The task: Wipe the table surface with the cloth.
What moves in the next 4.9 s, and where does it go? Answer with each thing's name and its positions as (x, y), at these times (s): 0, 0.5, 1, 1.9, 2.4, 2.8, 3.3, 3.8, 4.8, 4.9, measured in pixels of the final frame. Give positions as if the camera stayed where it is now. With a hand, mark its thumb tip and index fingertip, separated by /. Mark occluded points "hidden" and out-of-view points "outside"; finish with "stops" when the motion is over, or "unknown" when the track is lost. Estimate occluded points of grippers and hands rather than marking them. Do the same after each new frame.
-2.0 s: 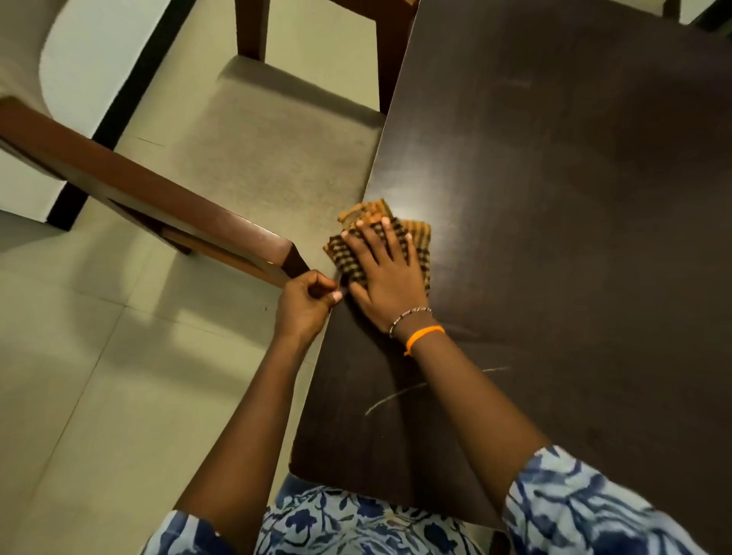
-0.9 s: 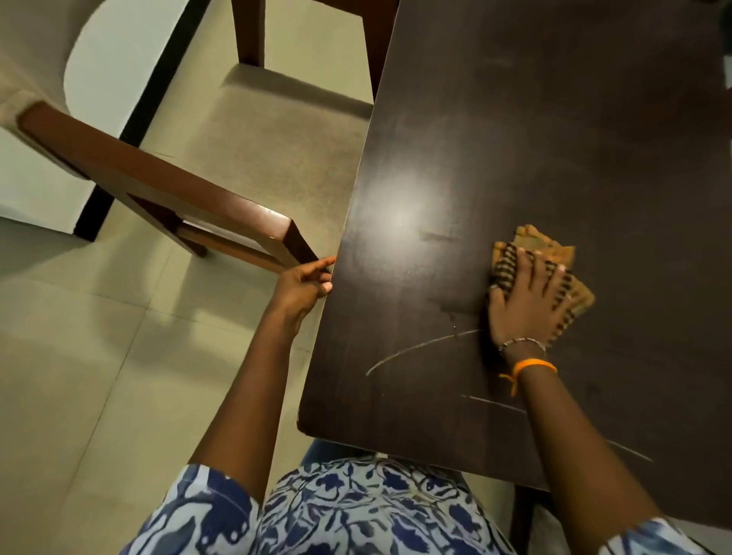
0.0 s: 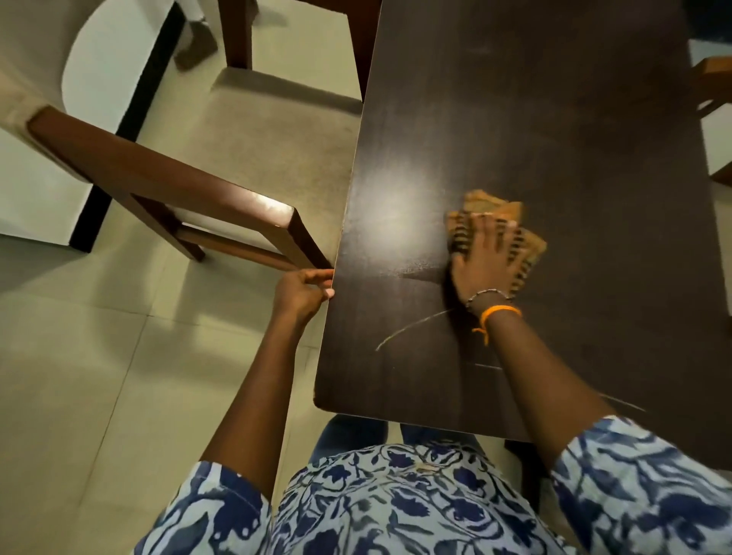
orange and black checked cloth: (492, 238) (456, 256) (368, 264) (489, 272) (708, 301) (558, 277) (707, 264) (674, 245) (705, 303) (670, 303)
left hand: (332, 291)/(332, 272) (332, 293)/(332, 282) (331, 298)/(331, 285) (440, 295)/(445, 267) (546, 311)/(553, 283) (548, 292)/(551, 267) (592, 325)/(579, 250) (590, 343)/(567, 273) (600, 358)/(576, 283) (587, 361)/(566, 287)
right hand: (456, 254)/(477, 213) (433, 283)/(435, 239) (340, 292)/(344, 244) (452, 288)/(464, 253) (669, 316)/(681, 281) (537, 313)/(525, 284) (663, 273)/(692, 240) (643, 263)/(652, 224) (659, 313)/(681, 281) (622, 314)/(643, 281)

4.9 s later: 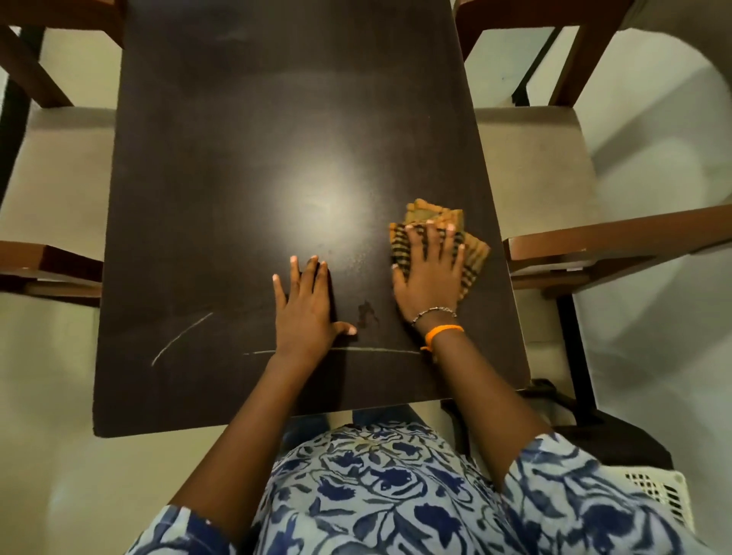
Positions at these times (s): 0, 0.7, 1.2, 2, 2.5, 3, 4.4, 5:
orange and black checked cloth: (436, 245) (480, 269) (437, 290) (298, 331) (330, 326) (212, 344) (129, 302) (155, 320)
left hand: (354, 323)/(319, 257) (331, 352)/(297, 277) (337, 368)/(298, 287) (225, 348)/(217, 301) (137, 365)/(143, 344) (82, 390)/(94, 379) (95, 402)/(109, 390) (93, 413)/(106, 399)
right hand: (396, 267)/(410, 229) (445, 285)/(460, 248) (412, 320)/(414, 274) (278, 376)/(271, 324) (290, 353)/(309, 305) (189, 386)/(190, 332) (102, 332)/(97, 286) (149, 364)/(143, 315)

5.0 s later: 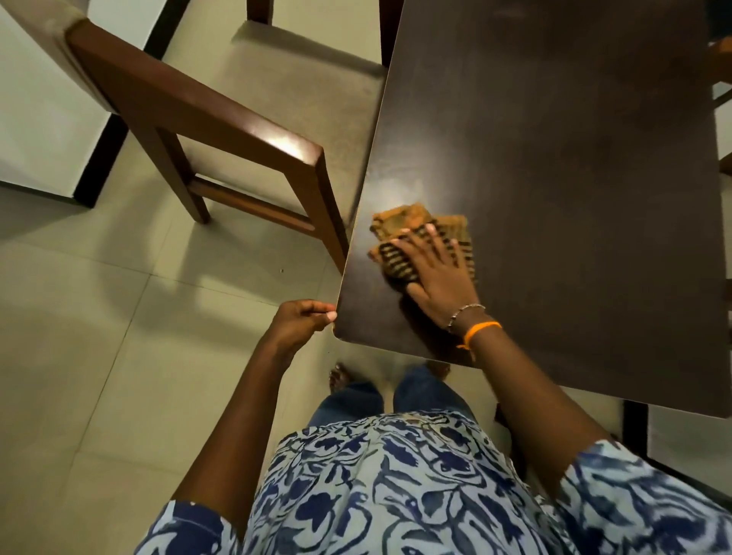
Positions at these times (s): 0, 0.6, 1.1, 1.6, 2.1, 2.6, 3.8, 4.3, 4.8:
orange and black checked cloth: (421, 246) (362, 281) (503, 298) (410, 318) (676, 377) (501, 348) (669, 337) (576, 316) (708, 293)
left hand: (333, 313)/(335, 305) (331, 325)/(336, 314) (331, 335)/(331, 316) (346, 337)/(324, 308) (413, 363)/(404, 324) (462, 386)/(459, 335) (536, 380)/(537, 333) (551, 385)/(539, 341) (607, 388)/(619, 331)
right hand: (411, 284)/(397, 239) (330, 323)/(326, 277) (462, 328)/(483, 283) (400, 365)/(387, 315) (640, 405)/(656, 359) (481, 389)/(475, 341) (633, 360)/(643, 317) (546, 338)/(549, 298) (676, 301)/(699, 267)

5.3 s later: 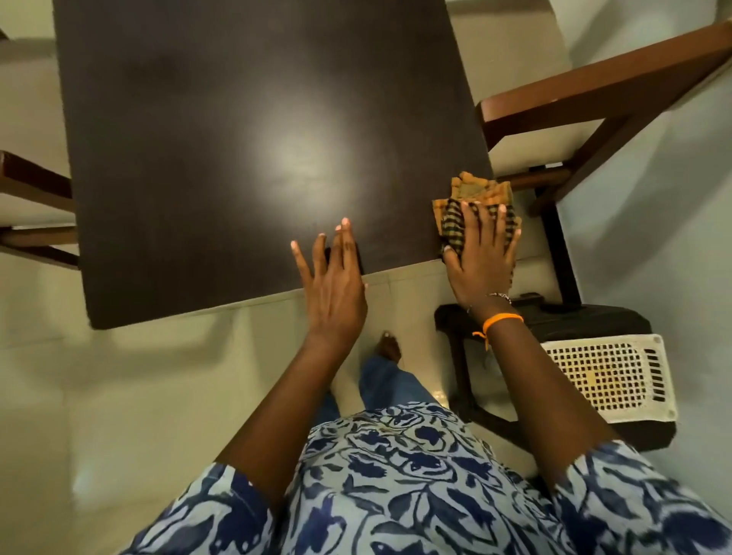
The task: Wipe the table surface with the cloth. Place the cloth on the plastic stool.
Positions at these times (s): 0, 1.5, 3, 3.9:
orange and black checked cloth: (477, 216) (455, 235) (656, 304) (610, 380)
left hand: (355, 286)/(341, 224) (347, 324)/(361, 308) (676, 255)/(687, 293) (623, 380)/(615, 367)
right hand: (448, 246)/(467, 204) (452, 278)/(430, 220) (692, 282)/(711, 269) (615, 393)/(610, 390)

